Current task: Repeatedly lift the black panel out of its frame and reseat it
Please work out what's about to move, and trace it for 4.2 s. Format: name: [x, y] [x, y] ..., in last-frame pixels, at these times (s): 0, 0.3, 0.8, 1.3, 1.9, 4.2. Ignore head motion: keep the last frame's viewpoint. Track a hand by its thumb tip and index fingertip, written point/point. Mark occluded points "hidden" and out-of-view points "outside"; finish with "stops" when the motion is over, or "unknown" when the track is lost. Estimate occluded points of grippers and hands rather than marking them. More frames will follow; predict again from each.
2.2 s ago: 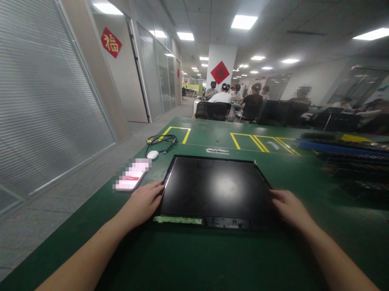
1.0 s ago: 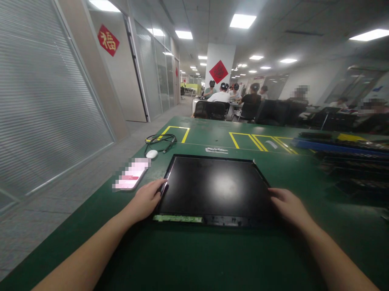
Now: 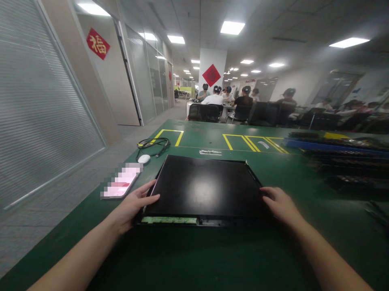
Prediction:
black glossy display panel: [207, 186] [205, 186] [205, 185] [207, 175] [216, 185] hidden
left hand: [164, 197]/[159, 181] [163, 196]/[163, 182] [159, 192]/[162, 176] [152, 188]/[156, 166] [142, 183]/[154, 168] [162, 207]/[166, 194]
right hand: [265, 196]/[259, 190] [264, 196]/[259, 190] [263, 196]/[259, 189] [270, 184]/[262, 183] [279, 192]/[274, 190] unknown

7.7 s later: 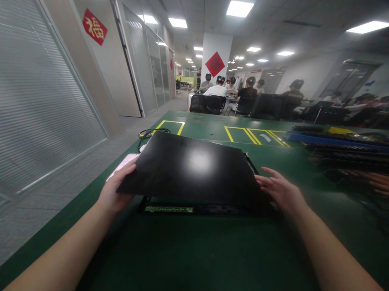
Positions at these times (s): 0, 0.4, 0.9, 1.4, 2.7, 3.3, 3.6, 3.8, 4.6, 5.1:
black glossy display panel: [196, 168] [200, 171] [205, 173] stops
left hand: [142, 165]/[147, 155] [152, 169]/[156, 158] [159, 171]/[162, 162] [157, 173]/[161, 164] [162, 178]/[162, 168] [162, 178]/[163, 169] [163, 179]/[162, 169] [163, 179]/[163, 169] [163, 180]/[165, 170] [165, 181]/[166, 168]
right hand: [269, 178]/[262, 169] [269, 177]/[263, 170] [268, 178]/[263, 172] [266, 179]/[263, 174] [263, 179]/[261, 175] [260, 181]/[257, 178] [260, 181]/[257, 178] [260, 182]/[257, 178] [263, 188]/[258, 182] [265, 189]/[257, 183]

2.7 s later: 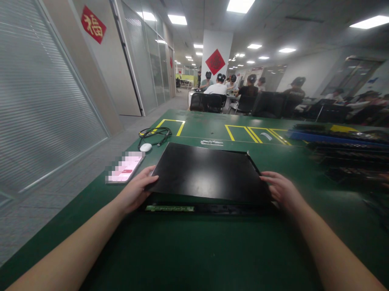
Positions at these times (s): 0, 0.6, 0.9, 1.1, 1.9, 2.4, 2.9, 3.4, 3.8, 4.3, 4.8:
right hand: [264, 178]/[262, 174] [261, 180]/[259, 176] [261, 180]/[258, 176] [261, 181]/[258, 177] [264, 187]/[259, 181] [266, 188]/[258, 181] [268, 191]/[258, 181] [272, 194]/[260, 183] [270, 192]/[260, 182] [268, 191]/[260, 183] [268, 190]/[260, 182]

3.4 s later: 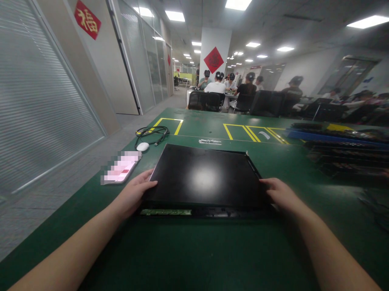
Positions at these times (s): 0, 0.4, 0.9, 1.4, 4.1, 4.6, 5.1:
left hand: [162, 182]/[163, 169] [159, 181]/[163, 170] [157, 184]/[159, 172] [160, 181]/[162, 167] [161, 187]/[158, 177] [162, 187]/[157, 177] [159, 182]/[158, 173]

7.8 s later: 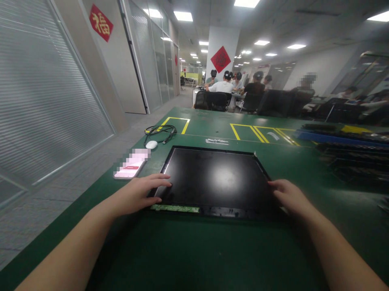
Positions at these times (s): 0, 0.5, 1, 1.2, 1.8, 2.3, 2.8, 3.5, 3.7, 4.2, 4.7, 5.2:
left hand: [159, 199]/[173, 186] [164, 191]/[168, 180] [159, 184]/[162, 180] [159, 184]/[162, 180] [161, 184]/[165, 181] [159, 183]/[162, 173] [159, 177]/[164, 171] [159, 172]/[161, 165] [158, 173]/[160, 165] [161, 176]/[161, 165] [166, 176]/[159, 163] [169, 178]/[164, 167]

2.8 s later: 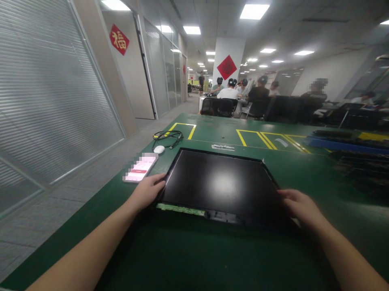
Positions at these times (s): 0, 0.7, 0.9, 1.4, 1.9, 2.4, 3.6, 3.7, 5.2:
black glossy display panel: [220, 183] [221, 180] [221, 180] [220, 181] [219, 181] [218, 182] [220, 185] [219, 186] [228, 173]
left hand: [166, 181]/[171, 176] [166, 177]/[168, 169] [165, 177]/[167, 169] [168, 180]/[168, 169] [173, 180]/[166, 167] [176, 183]/[171, 171] [177, 186]/[174, 181] [177, 185]/[173, 183] [175, 179]/[166, 166]
right hand: [284, 201]/[276, 192] [284, 201]/[276, 192] [284, 201]/[276, 192] [284, 201]/[276, 192] [283, 200]/[275, 192] [281, 200]/[275, 191] [279, 199]/[274, 192] [279, 199]/[274, 192] [303, 182]/[289, 174]

